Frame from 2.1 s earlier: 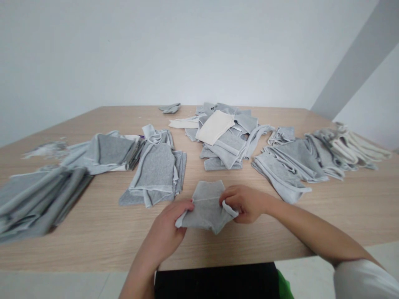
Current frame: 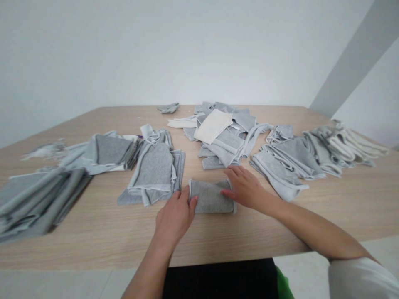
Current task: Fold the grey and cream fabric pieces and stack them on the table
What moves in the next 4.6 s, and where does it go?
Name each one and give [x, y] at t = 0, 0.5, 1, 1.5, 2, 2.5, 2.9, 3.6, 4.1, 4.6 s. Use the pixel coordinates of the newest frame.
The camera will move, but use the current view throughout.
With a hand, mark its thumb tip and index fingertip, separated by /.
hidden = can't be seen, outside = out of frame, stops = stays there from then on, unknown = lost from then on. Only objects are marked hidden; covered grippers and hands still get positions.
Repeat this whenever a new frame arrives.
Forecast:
small grey fabric piece: [212, 197] [211, 203] [215, 214] [213, 218] [208, 217] [213, 208] [213, 209] [212, 209] [207, 210] [221, 212]
left hand: [194, 197]/[189, 188] [195, 202]/[199, 192] [198, 206]/[205, 198] [198, 206]/[205, 195] [198, 210]/[207, 200] [199, 204]/[193, 190] [203, 203]/[201, 208] [203, 203]/[201, 197] [195, 199]/[185, 185] [207, 225]/[222, 204]
right hand: [223, 191]/[224, 177] [218, 201]/[218, 195] [219, 214]/[224, 205] [220, 222]/[220, 211] [213, 231]/[211, 219] [211, 255]/[208, 217] [207, 252]/[207, 217] [208, 252]/[207, 218] [206, 260]/[212, 219] [209, 269]/[203, 217]

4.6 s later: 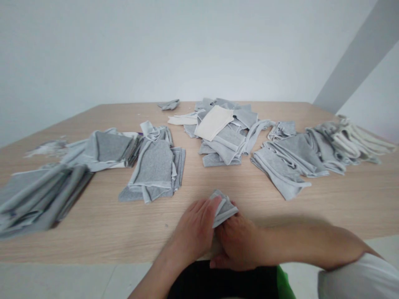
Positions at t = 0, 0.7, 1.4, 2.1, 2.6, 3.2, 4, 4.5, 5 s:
small grey fabric piece: [221, 209] [222, 206] [220, 208] [217, 204] [211, 209] [212, 205] [301, 141] [300, 144] [293, 145]
left hand: [207, 222]/[222, 202] [214, 218]/[220, 215] [206, 217]/[217, 207] [206, 215]/[213, 204] [206, 230]/[210, 198] [201, 222]/[195, 197] [204, 223]/[201, 202] stops
right hand: [209, 265]/[203, 215] [212, 254]/[215, 226] [211, 260]/[208, 229] [207, 280]/[210, 232] [216, 233]/[210, 214] [218, 209]/[218, 208] [301, 142]/[301, 141] [301, 147]/[300, 148] [288, 152]/[286, 150]

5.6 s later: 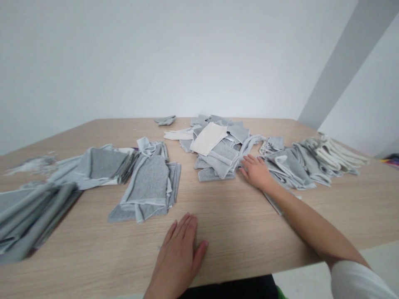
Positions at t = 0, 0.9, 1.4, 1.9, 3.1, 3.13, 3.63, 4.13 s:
large grey fabric piece: [223, 157] [220, 163] [213, 218] [213, 246] [216, 245] [216, 242] [215, 231] [206, 226]
cream fabric rectangle: [209, 138] [207, 146] [201, 162] stops
left hand: [201, 242]/[197, 220] [201, 243]/[197, 220] [195, 244]/[194, 215] [184, 242]/[193, 220] [196, 258]/[200, 231] [195, 257]/[199, 231] [176, 247]/[177, 227] [168, 237]/[155, 224]
right hand: [241, 169]/[241, 163] [222, 182]/[223, 178] [217, 270]/[225, 262] unknown

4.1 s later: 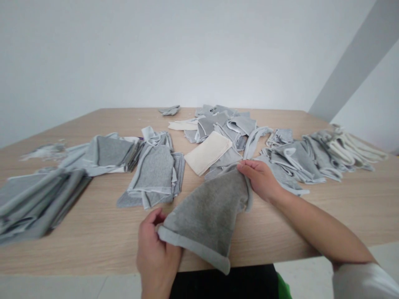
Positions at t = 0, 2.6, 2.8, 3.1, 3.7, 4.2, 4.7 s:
large grey fabric piece: [212, 216] [233, 213] [233, 209] [231, 205] [211, 211] [211, 204] [214, 209]
left hand: [173, 224]/[161, 211] [117, 231]/[138, 214] [116, 243]/[135, 213] [114, 247]/[145, 205] [101, 257]/[122, 237] [189, 210]/[184, 189] [199, 204]/[197, 191]

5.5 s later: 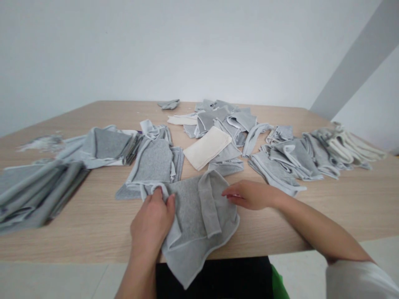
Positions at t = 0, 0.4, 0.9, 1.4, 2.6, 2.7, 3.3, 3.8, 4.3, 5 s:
large grey fabric piece: [196, 220] [196, 223] [192, 223] [188, 225] [188, 226] [189, 225] [198, 223] [195, 224] [198, 221] [198, 221]
right hand: [230, 200]/[223, 201] [232, 206]/[241, 199] [216, 208]/[213, 215] [209, 228]/[195, 216] [202, 241]/[206, 234] [221, 236]/[225, 230] [248, 224]/[252, 218] [204, 231]/[195, 225] [231, 213]/[241, 208] [237, 231]/[247, 220]

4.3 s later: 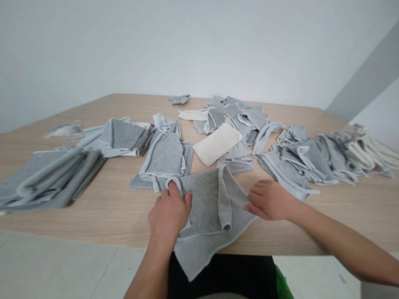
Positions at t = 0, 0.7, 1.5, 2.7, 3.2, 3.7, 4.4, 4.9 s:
large grey fabric piece: [208, 215] [208, 215] [209, 215] [212, 215] [224, 219] [228, 221] stops
left hand: [188, 192]/[174, 184] [188, 192]/[173, 184] [189, 200]/[180, 210] [181, 218]/[182, 224] [191, 217]/[191, 228] [194, 231]/[192, 238] [205, 227]/[209, 217] [194, 259]/[215, 228]
right hand: [242, 210]/[251, 206] [246, 228]/[256, 218] [236, 198]/[243, 199] [245, 190]/[246, 192] [257, 197]/[261, 201] [254, 196]/[260, 196] [237, 181]/[231, 178] [235, 200]/[228, 196]

